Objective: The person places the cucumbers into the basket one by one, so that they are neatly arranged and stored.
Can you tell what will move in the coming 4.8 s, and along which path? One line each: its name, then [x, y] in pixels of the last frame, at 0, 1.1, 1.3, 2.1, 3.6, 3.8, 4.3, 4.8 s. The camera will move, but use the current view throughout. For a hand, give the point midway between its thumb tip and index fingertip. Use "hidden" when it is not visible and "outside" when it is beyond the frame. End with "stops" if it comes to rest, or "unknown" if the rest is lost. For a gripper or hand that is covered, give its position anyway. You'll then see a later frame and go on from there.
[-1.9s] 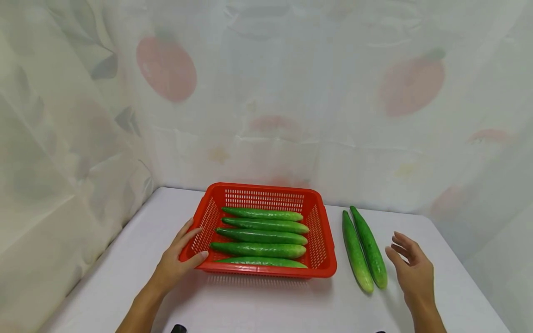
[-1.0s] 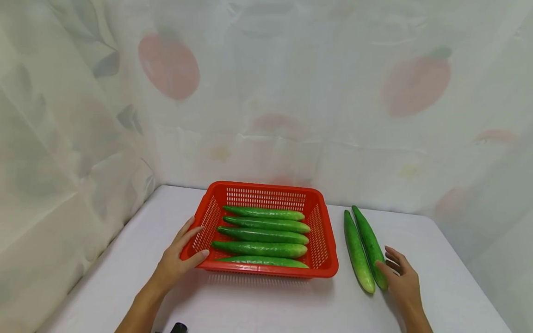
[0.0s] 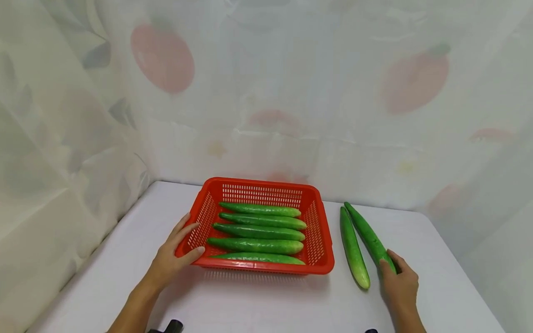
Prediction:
green cucumber: [371, 239] [380, 228] [383, 224] [366, 212] [294, 209] [282, 212] [267, 215] [262, 219]
right hand: [383, 256] [399, 249] [401, 246] [391, 233] [322, 217] [310, 217] [291, 216] [282, 216]

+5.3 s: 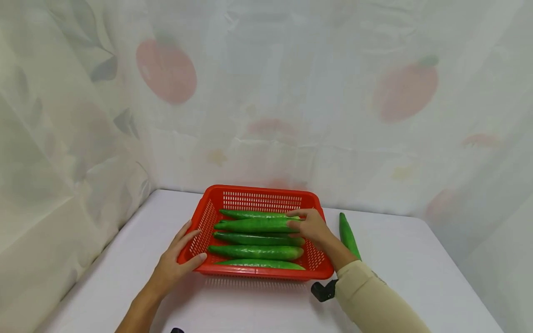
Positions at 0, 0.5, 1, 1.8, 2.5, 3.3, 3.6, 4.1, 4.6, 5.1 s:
green cucumber with pale end: [351, 246] [351, 246] [351, 246] [351, 246] [351, 246] [351, 246] [354, 253] [354, 253] [360, 251] [363, 248]
right hand: [280, 220] [282, 217] [291, 215] [332, 218] [366, 242] [362, 257] [354, 262] [352, 269] [369, 268] [376, 268]

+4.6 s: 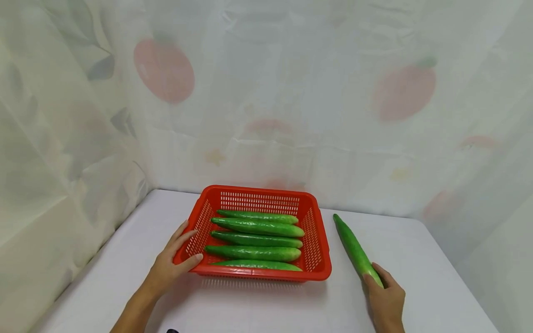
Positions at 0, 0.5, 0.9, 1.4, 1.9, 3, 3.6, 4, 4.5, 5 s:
green cucumber with pale end: [356, 252] [360, 249] [365, 243] [362, 227] [353, 220] [291, 217] [263, 230] [255, 242] [254, 250] [251, 255]
right hand: [365, 269] [372, 269] [380, 262] [383, 248] [379, 241] [321, 226] [291, 231] [278, 238] [275, 243] [279, 236]

